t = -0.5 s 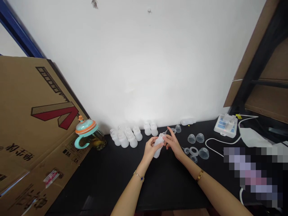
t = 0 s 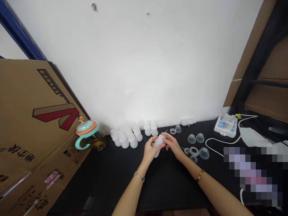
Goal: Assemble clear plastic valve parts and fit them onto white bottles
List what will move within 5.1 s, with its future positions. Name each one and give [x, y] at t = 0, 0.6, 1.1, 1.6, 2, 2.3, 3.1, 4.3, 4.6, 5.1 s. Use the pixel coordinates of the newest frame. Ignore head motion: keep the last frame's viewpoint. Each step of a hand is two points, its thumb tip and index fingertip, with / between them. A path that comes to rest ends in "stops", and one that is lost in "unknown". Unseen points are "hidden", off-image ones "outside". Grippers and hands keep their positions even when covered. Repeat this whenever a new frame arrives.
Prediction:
left hand: [164, 144]/[160, 138] [163, 144]/[160, 139] [161, 141]/[162, 140] [160, 140]/[162, 141] [159, 140]/[162, 142] [159, 141]/[162, 141] stops

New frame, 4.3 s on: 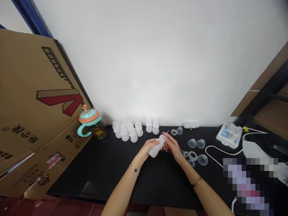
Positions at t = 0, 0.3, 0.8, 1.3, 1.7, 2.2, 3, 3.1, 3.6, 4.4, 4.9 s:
left hand: [161, 141]/[163, 141] [160, 141]/[162, 140] [161, 143]/[162, 139] [163, 145]/[161, 138] stops

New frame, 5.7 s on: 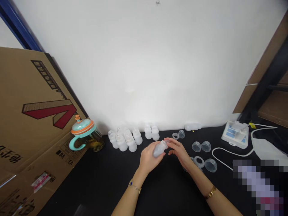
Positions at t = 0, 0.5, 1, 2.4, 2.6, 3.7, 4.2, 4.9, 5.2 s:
right hand: [167, 143]/[164, 140] [168, 143]/[165, 140] [168, 142]/[166, 142] [167, 142]/[167, 145] [167, 142]/[167, 146] [171, 139]/[171, 139] stops

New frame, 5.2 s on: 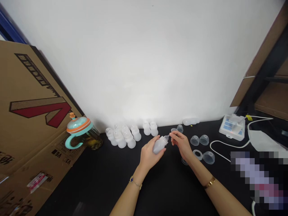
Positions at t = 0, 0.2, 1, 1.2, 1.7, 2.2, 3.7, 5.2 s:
right hand: [170, 133]/[170, 135] [170, 133]/[170, 135] [169, 133]/[169, 136] [169, 133]/[169, 136] [169, 134]/[166, 134] [168, 135]/[170, 141] [168, 135]/[167, 138] [166, 138]/[161, 136]

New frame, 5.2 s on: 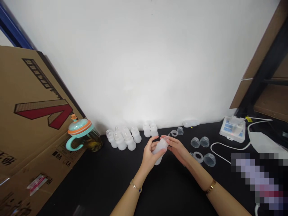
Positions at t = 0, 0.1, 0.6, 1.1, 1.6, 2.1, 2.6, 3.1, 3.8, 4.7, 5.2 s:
white plastic bottle: [160, 151] [160, 151] [160, 151] [160, 150] [161, 152] [159, 152] [159, 150] [159, 147] [159, 147] [159, 146] [157, 144]
clear dome cap: [195, 142] [195, 142] [195, 142] [195, 142] [195, 142] [195, 142] [195, 142] [195, 142] [195, 142] [187, 136] [183, 132]
left hand: [166, 149]/[159, 138] [165, 149]/[159, 137] [166, 150]/[160, 138] [167, 151]/[160, 139] [166, 149]/[162, 142] [166, 149]/[161, 145] [167, 150]/[160, 146] [164, 149]/[160, 144] [165, 149]/[160, 141] [164, 148]/[160, 142] [162, 146]/[157, 140]
right hand: [166, 139]/[161, 137] [166, 139]/[161, 137] [166, 138]/[163, 138] [166, 138]/[163, 138] [165, 138]/[163, 138] [163, 141]/[162, 138] [162, 143]/[162, 138] [162, 142]/[162, 138] [162, 141]/[162, 138] [192, 142]/[190, 135] [177, 132]/[179, 129]

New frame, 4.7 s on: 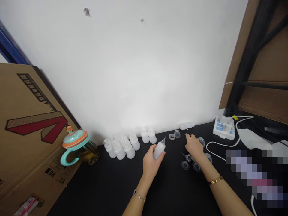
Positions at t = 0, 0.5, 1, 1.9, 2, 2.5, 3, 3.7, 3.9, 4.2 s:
clear dome cap: [183, 137] [179, 134] [176, 134] [171, 135] [171, 135] [164, 141] stops
left hand: [163, 152]/[159, 146] [160, 150]/[156, 144] [158, 150]/[152, 142] [159, 151]/[155, 144] [159, 151]/[155, 144] stops
right hand: [189, 143]/[187, 136] [174, 135]/[176, 131] [178, 129]/[177, 132] [172, 135]/[171, 130] [173, 133]/[171, 131] [165, 140]/[164, 135] stops

